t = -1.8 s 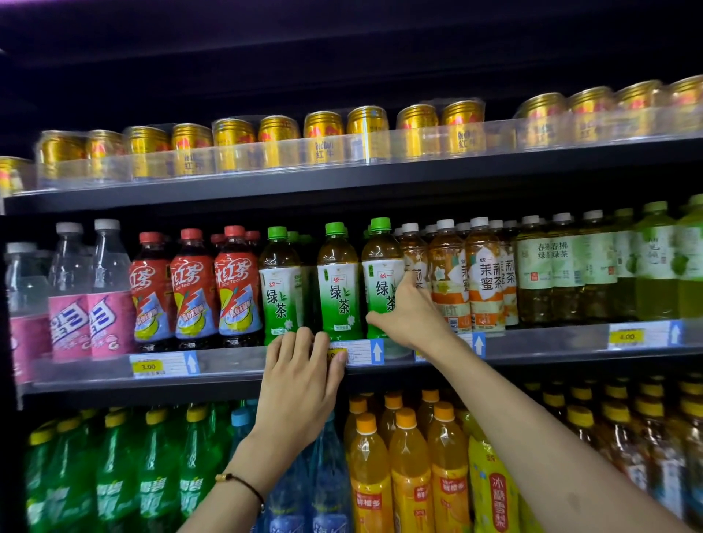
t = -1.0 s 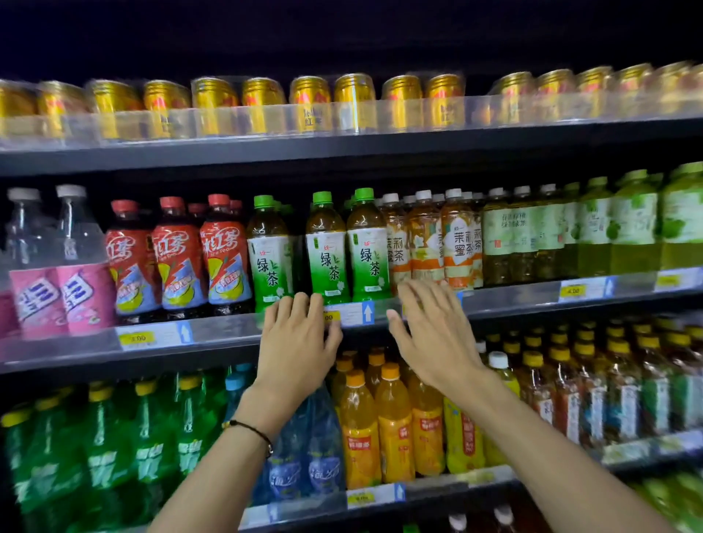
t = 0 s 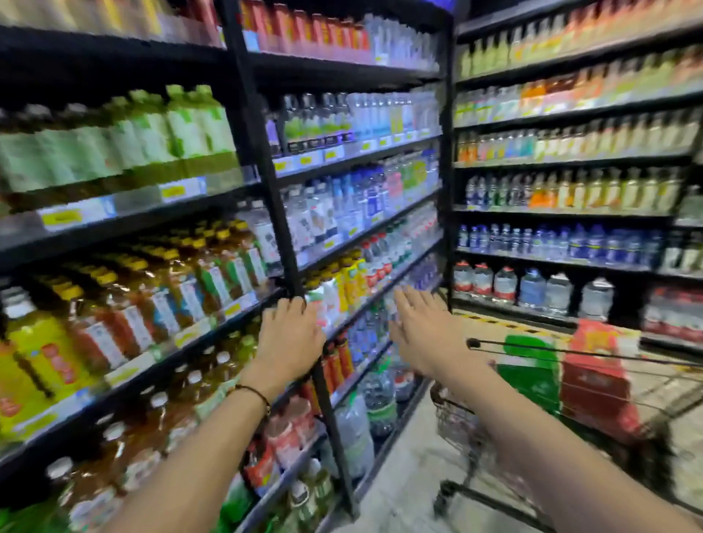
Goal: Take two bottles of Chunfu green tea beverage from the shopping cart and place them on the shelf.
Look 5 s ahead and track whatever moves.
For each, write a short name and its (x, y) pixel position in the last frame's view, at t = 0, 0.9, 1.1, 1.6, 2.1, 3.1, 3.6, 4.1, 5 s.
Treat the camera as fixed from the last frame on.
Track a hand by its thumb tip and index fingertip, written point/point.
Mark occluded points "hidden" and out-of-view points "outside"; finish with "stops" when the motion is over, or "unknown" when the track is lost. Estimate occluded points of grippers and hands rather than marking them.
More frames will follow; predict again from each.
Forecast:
Chunfu green tea bottle with white cap: hidden (536, 446) (536, 446) (536, 446) (536, 446) (536, 444) (501, 413) (492, 412) (492, 354)
Chunfu green tea bottle with white cap: hidden (556, 459) (556, 459) (556, 459) (556, 459) (556, 459) (554, 455) (553, 464) (560, 375)
left hand: (320, 323)/(312, 309) (500, 331)/(497, 326) (508, 329)/(506, 326) (542, 352)/(538, 348) (546, 404)/(543, 403) (548, 456)/(534, 452) (509, 420)/(497, 415) (497, 421)/(489, 413) (504, 360)/(492, 355)
right hand: (393, 321)/(396, 293) (565, 353)/(579, 336) (567, 349)/(576, 337) (588, 373)/(595, 369) (594, 414)/(601, 408) (567, 458)/(571, 454) (539, 454)/(564, 461) (536, 457)/(562, 469) (544, 368)/(564, 376)

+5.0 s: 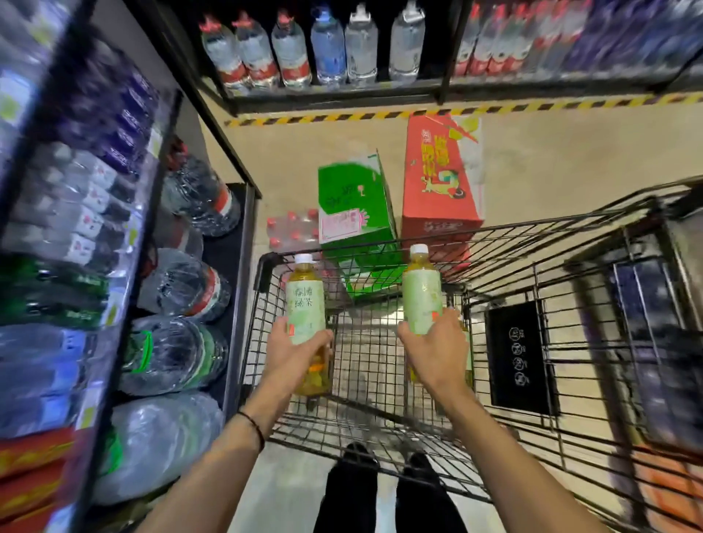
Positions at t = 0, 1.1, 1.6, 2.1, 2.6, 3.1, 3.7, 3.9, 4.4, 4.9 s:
Chunfu green tea bottle with white cap: (423, 312) (105, 348) hidden hidden hidden hidden hidden hidden hidden hidden
right hand: (401, 323)/(432, 321) outside/(96, 377) unknown

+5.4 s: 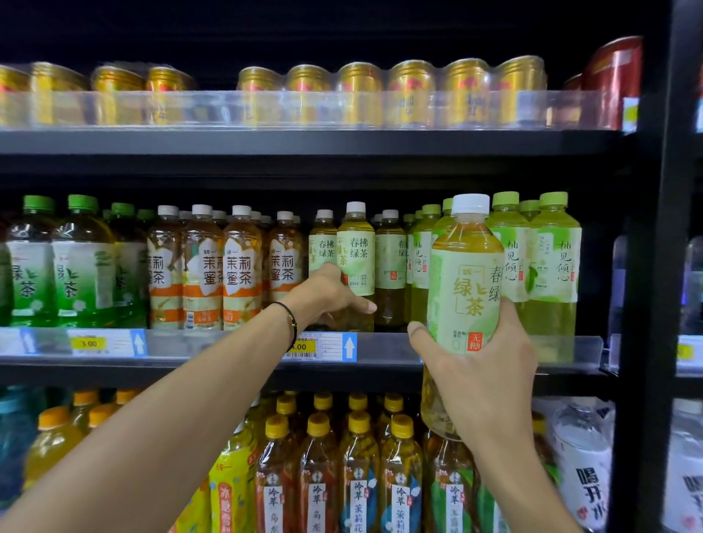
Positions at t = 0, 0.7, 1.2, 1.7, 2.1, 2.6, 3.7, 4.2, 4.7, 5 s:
Chunfu green tea bottle with white cap: (465, 315) (463, 251) (422, 239) (401, 254) (395, 269) stops
left hand: (374, 308)/(350, 285) (376, 306)/(348, 289) (348, 293)/(321, 308) (334, 318)/(315, 343) (335, 320)/(315, 341) (331, 322)/(314, 342) (333, 321)/(319, 345) (337, 319)/(315, 346) (350, 395)/(326, 361) outside/(435, 514)
right hand: (408, 326)/(460, 301) (405, 249)/(461, 238) (382, 242)/(428, 234) (364, 260)/(409, 242) (362, 276)/(407, 258) (370, 303)/(409, 279) (373, 296)/(396, 277) (389, 294)/(401, 309) (403, 404)/(409, 355) outside

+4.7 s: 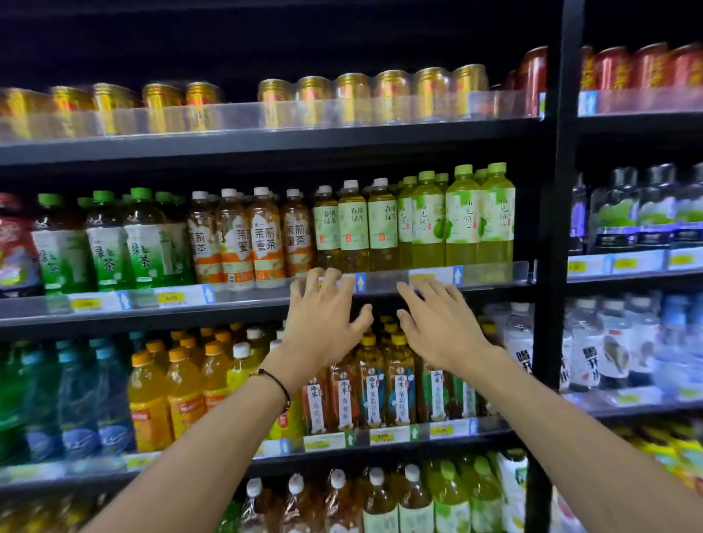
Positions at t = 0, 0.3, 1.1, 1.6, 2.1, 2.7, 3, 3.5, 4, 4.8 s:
left hand: (367, 306)/(346, 292) (444, 395)/(424, 373) unknown
right hand: (400, 310)/(401, 282) (527, 400)/(526, 364) unknown

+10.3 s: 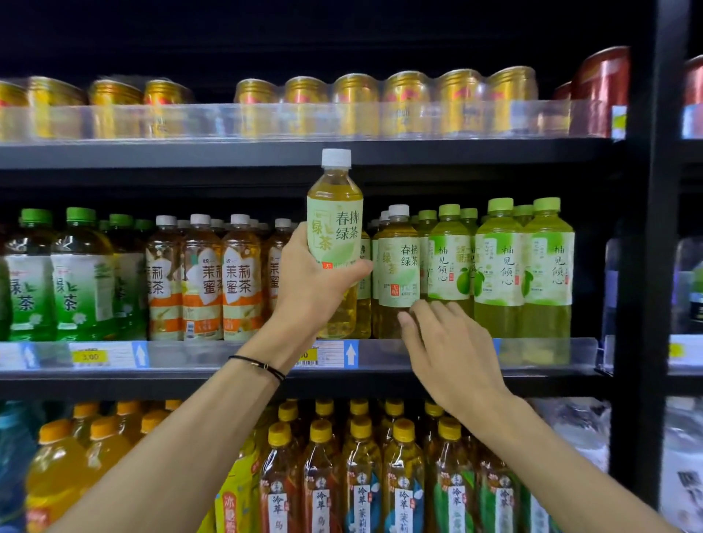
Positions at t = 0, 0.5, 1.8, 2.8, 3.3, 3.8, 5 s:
Chunfu green tea bottle with white cap: (335, 243) (348, 265) (347, 275) (355, 275) stops
left hand: (372, 264)/(342, 231) (380, 285)/(356, 257) (367, 319)/(343, 289) (369, 306)/(345, 279) (419, 425)/(413, 399) (470, 496)/(464, 419) (400, 485)/(386, 447)
right hand: (406, 314)/(414, 323) (412, 332)/(425, 347) (416, 333)/(424, 348) (391, 301)/(406, 276) (498, 391)/(491, 374) (497, 511)/(502, 434) (417, 498)/(419, 463)

